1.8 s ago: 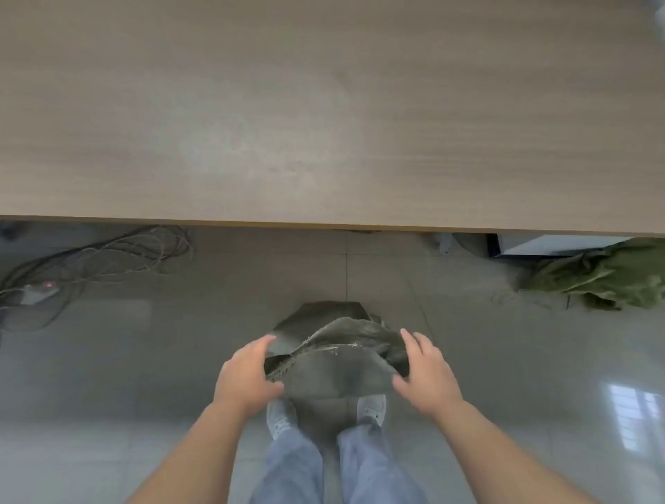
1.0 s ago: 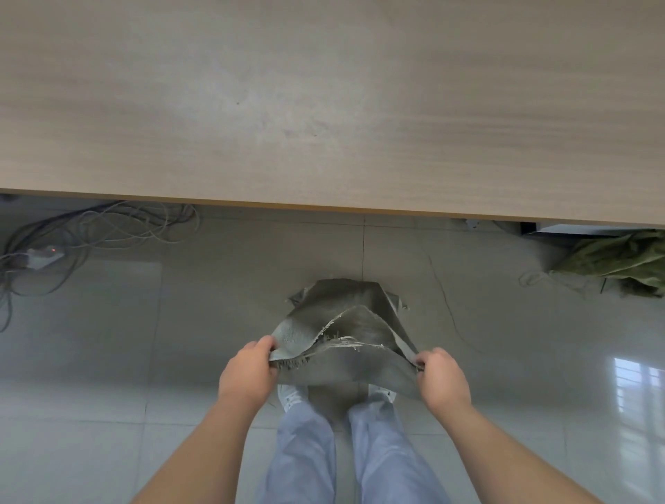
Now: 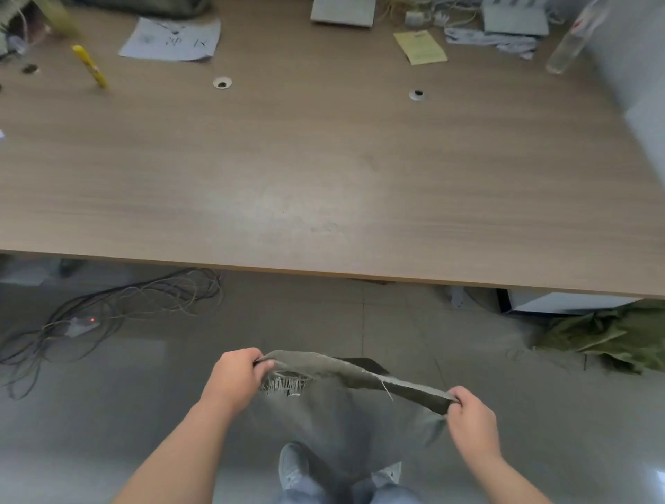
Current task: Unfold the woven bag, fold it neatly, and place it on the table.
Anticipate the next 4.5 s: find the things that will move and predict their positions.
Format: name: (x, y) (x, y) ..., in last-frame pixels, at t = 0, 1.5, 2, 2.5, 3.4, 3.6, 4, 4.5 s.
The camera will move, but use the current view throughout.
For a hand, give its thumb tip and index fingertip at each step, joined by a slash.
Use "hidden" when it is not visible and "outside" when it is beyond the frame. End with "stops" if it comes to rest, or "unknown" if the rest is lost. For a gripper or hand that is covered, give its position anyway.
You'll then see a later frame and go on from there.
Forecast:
grey-green woven bag: (351, 410) (333, 312) (342, 102) outside outside outside outside outside
left hand: (268, 361)/(255, 377) (18, 1)/outside unknown
right hand: (457, 413)/(444, 409) outside unknown

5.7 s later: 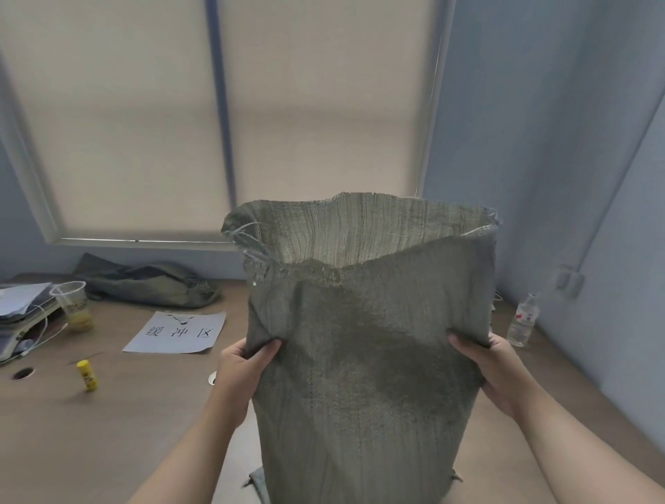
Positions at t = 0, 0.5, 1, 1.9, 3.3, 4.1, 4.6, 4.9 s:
grey-green woven bag: (364, 353) (359, 359) (349, 358) (341, 439) (327, 470) (328, 487) (328, 465) (324, 446)
left hand: (282, 343)/(280, 341) (286, 416)/(289, 396) (274, 398)/(287, 401) (290, 436)/(280, 421) outside outside (260, 495)/(248, 493) outside/(252, 465)
right hand: (447, 340)/(442, 332) (432, 429)/(424, 402) (432, 393)/(424, 387) (401, 425)/(395, 424) outside outside outside/(429, 498) (410, 501)/(429, 488)

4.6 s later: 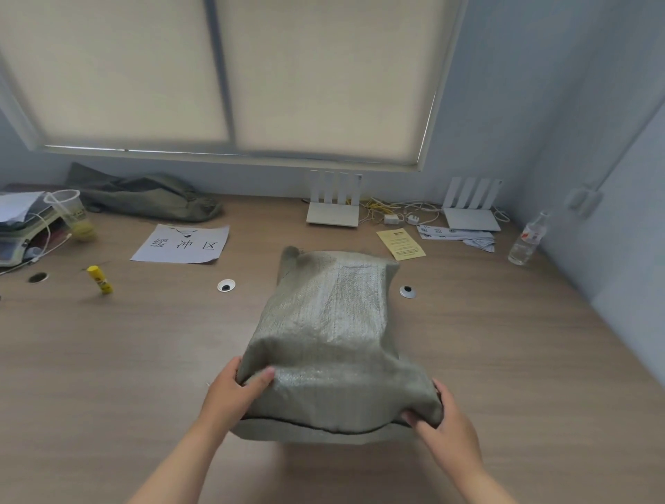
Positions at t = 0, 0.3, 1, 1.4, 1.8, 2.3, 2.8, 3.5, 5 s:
grey-green woven bag: (335, 353) (332, 338) (333, 288) (324, 293) (312, 340) (304, 356) (338, 337) (356, 335) (316, 277)
left hand: (274, 374)/(263, 372) (263, 390)/(265, 350) (227, 255)/(217, 268) (235, 295)/(220, 268) (234, 351)/(223, 328) (278, 452)/(275, 404) (303, 371)/(291, 331) (268, 415)/(286, 373) (204, 237)/(195, 236)
right hand: (401, 419)/(424, 380) (407, 382)/(425, 373) (427, 264)/(457, 284) (415, 291)/(454, 267) (412, 333)/(426, 303) (376, 329)/(388, 300) (424, 330)/(438, 332) (435, 351)/(443, 346) (450, 241)/(441, 233)

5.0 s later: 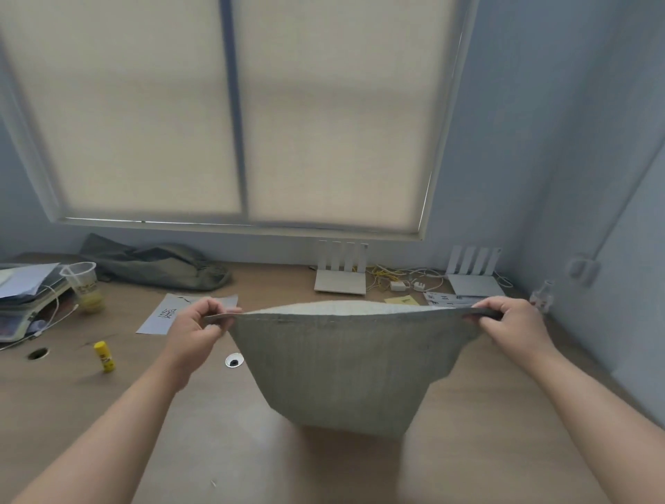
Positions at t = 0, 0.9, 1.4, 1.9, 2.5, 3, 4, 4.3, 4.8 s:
grey-green woven bag: (345, 364) (350, 314) (349, 322) (348, 313) (342, 313) (346, 273) (342, 236) (346, 196) (345, 224)
left hand: (232, 322)/(225, 323) (202, 231)/(204, 219) (261, 295)/(257, 296) (258, 259)/(266, 254) (264, 290)/(260, 280) (245, 231)/(245, 227) (235, 142)/(233, 138) (228, 100)/(226, 97) (239, 131)/(240, 130)
right hand: (474, 324)/(466, 317) (498, 213)/(492, 211) (446, 291)/(451, 287) (462, 261)/(471, 249) (431, 286)/(420, 286) (461, 222)/(453, 224) (470, 151)/(468, 152) (491, 96)/(485, 102) (480, 145)/(476, 149)

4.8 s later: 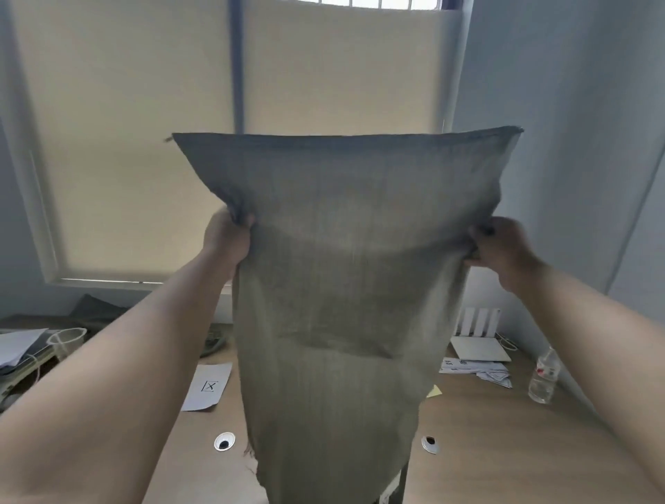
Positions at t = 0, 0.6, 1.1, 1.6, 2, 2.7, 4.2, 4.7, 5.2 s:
grey-green woven bag: (348, 301) (353, 258) (345, 228) (347, 220) (348, 231) (346, 239) hidden hidden (360, 284)
left hand: (247, 215)/(248, 212) (234, 152)/(237, 152) (218, 106)/(220, 110) (205, 80)/(204, 85) (206, 82)/(201, 88) (218, 134)/(215, 140) unknown
right hand: (473, 227)/(469, 230) (485, 168)/(482, 175) (465, 156)/(474, 153) (481, 124)/(488, 125) (487, 133)/(494, 136) (473, 164)/(479, 169) unknown

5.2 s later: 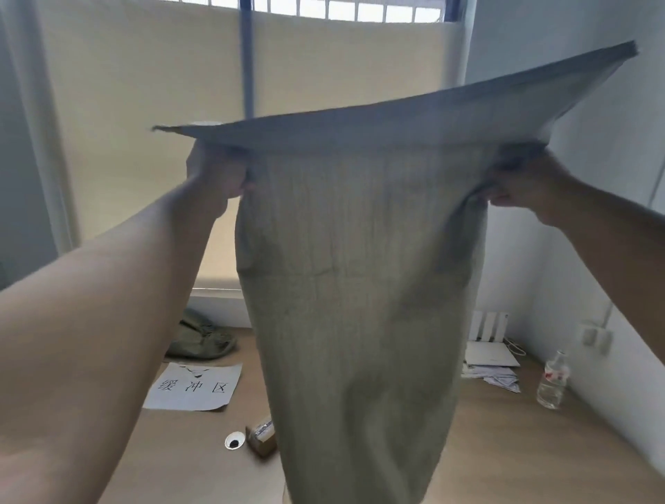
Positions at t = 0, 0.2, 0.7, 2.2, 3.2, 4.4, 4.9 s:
grey-green woven bag: (364, 286) (367, 278) (362, 310) (366, 308) (368, 328) (345, 372) (349, 356)
left hand: (248, 149)/(247, 148) (248, 147)/(249, 144) (254, 178)/(266, 168) (247, 227)/(270, 217) (232, 277)/(241, 297) (235, 325)/(234, 313) (240, 293)/(230, 294)
right hand: (492, 170)/(492, 163) (492, 158)/(496, 153) (479, 206)/(488, 201) (514, 245)/(499, 220) (512, 322)/(491, 317) (499, 348)/(490, 331) (522, 304)/(511, 306)

